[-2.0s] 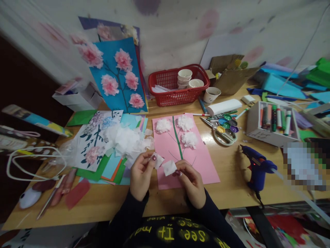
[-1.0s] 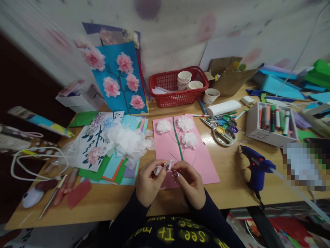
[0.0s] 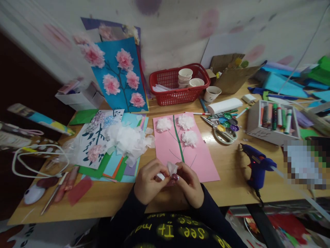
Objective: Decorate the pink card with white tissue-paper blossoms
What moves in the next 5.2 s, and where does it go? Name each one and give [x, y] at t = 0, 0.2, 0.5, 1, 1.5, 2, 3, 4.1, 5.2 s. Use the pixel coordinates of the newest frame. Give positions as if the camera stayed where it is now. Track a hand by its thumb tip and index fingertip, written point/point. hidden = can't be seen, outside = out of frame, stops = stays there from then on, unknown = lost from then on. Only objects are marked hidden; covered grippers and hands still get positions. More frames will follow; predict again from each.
white tissue-paper square: [160, 176] [161, 175] [157, 178] [158, 176] [158, 177] [155, 175] [158, 179] hidden [151, 168]
white tissue-paper square: [172, 169] [172, 169] [175, 167] [174, 167] [173, 172] [173, 170] [172, 176] [171, 178] [170, 167]
left hand: [170, 174]/[167, 179] [170, 173]/[167, 178] [168, 175]/[169, 172] [166, 173]/[170, 173] [170, 180]/[169, 181] [174, 183]/[167, 169] [176, 186]/[166, 185] [169, 173]/[167, 183] [158, 164]/[160, 162]
right hand: [174, 175]/[174, 176] [174, 173]/[175, 177] [177, 170]/[177, 176] [177, 171]/[176, 177] [177, 174]/[177, 184] [176, 174]/[173, 182] [175, 178]/[177, 188] [174, 177]/[173, 189] [178, 170]/[176, 181]

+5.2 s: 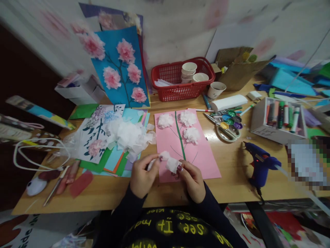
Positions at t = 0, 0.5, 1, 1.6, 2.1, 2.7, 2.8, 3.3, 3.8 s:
white tissue-paper square: [152, 164] [158, 166] [122, 140] hidden hidden hidden hidden hidden hidden
left hand: [159, 160]/[161, 158] [166, 162]/[167, 169] [129, 140]/[123, 135] [167, 166]/[172, 165] [167, 168]/[174, 165] [166, 166]/[170, 165] stops
right hand: [179, 166]/[177, 178] [178, 168]/[177, 179] [179, 164]/[177, 175] [179, 166]/[174, 170] [177, 166]/[176, 171] [177, 168]/[172, 170] [177, 168]/[172, 170] [176, 168]/[172, 172] [176, 168]/[174, 172]

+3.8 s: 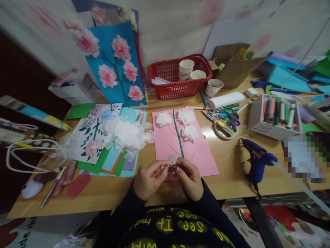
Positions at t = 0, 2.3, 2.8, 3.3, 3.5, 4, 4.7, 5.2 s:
white tissue-paper square: [172, 161] [150, 158] [169, 162] [173, 167] [172, 171] [171, 177] [174, 179] [175, 180]
left hand: [165, 167]/[169, 165] [149, 161]/[147, 150] [172, 168]/[167, 167] [172, 171]/[165, 161] [170, 172]/[169, 171] [172, 176]/[168, 180] [173, 176]/[168, 181] [172, 178]/[169, 183]

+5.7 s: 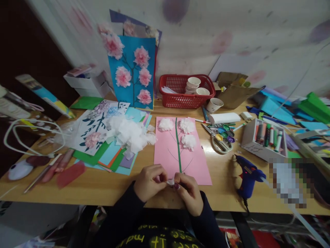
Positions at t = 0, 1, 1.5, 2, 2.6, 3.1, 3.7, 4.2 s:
white tissue-paper square: [171, 182] [174, 176] [174, 174] [173, 175] [172, 168] [174, 166] [173, 169] [170, 168]
left hand: [167, 181]/[165, 184] [172, 180]/[175, 177] [172, 172]/[173, 174] [154, 157]/[156, 154] [169, 175]/[178, 173] [169, 173]/[179, 170] [164, 161]/[167, 162] [165, 163]/[164, 163]
right hand: [175, 183]/[177, 192] [177, 179]/[176, 187] [177, 179]/[176, 188] [179, 177]/[178, 189] [179, 176]/[172, 181] [180, 174]/[175, 183] [181, 173]/[177, 183] [182, 175]/[175, 182]

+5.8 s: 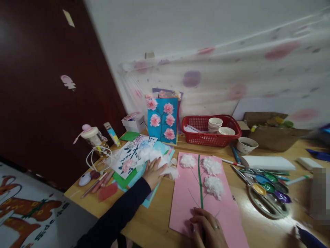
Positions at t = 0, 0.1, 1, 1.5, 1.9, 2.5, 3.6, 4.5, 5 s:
blue hot glue gun: [309, 238] [309, 238] outside outside [214, 195] [207, 188] stops
left hand: [161, 174]/[166, 165] [159, 170]/[164, 161] [177, 211]/[184, 193] [181, 218]/[188, 192] [180, 212]/[183, 187] [180, 212]/[183, 186] [180, 211]/[183, 186] [180, 212]/[180, 183] [180, 211]/[181, 183]

